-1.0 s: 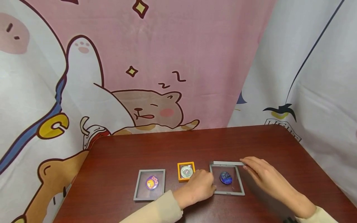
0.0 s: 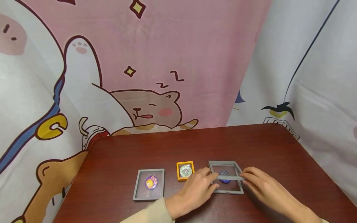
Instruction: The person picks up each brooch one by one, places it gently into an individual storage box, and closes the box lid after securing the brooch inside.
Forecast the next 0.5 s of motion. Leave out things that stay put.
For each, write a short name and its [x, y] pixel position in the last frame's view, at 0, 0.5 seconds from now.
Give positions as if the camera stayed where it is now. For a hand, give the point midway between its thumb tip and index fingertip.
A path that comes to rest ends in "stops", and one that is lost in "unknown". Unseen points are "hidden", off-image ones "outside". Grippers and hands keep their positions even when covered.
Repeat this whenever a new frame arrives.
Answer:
right hand: [245, 181] [246, 188]

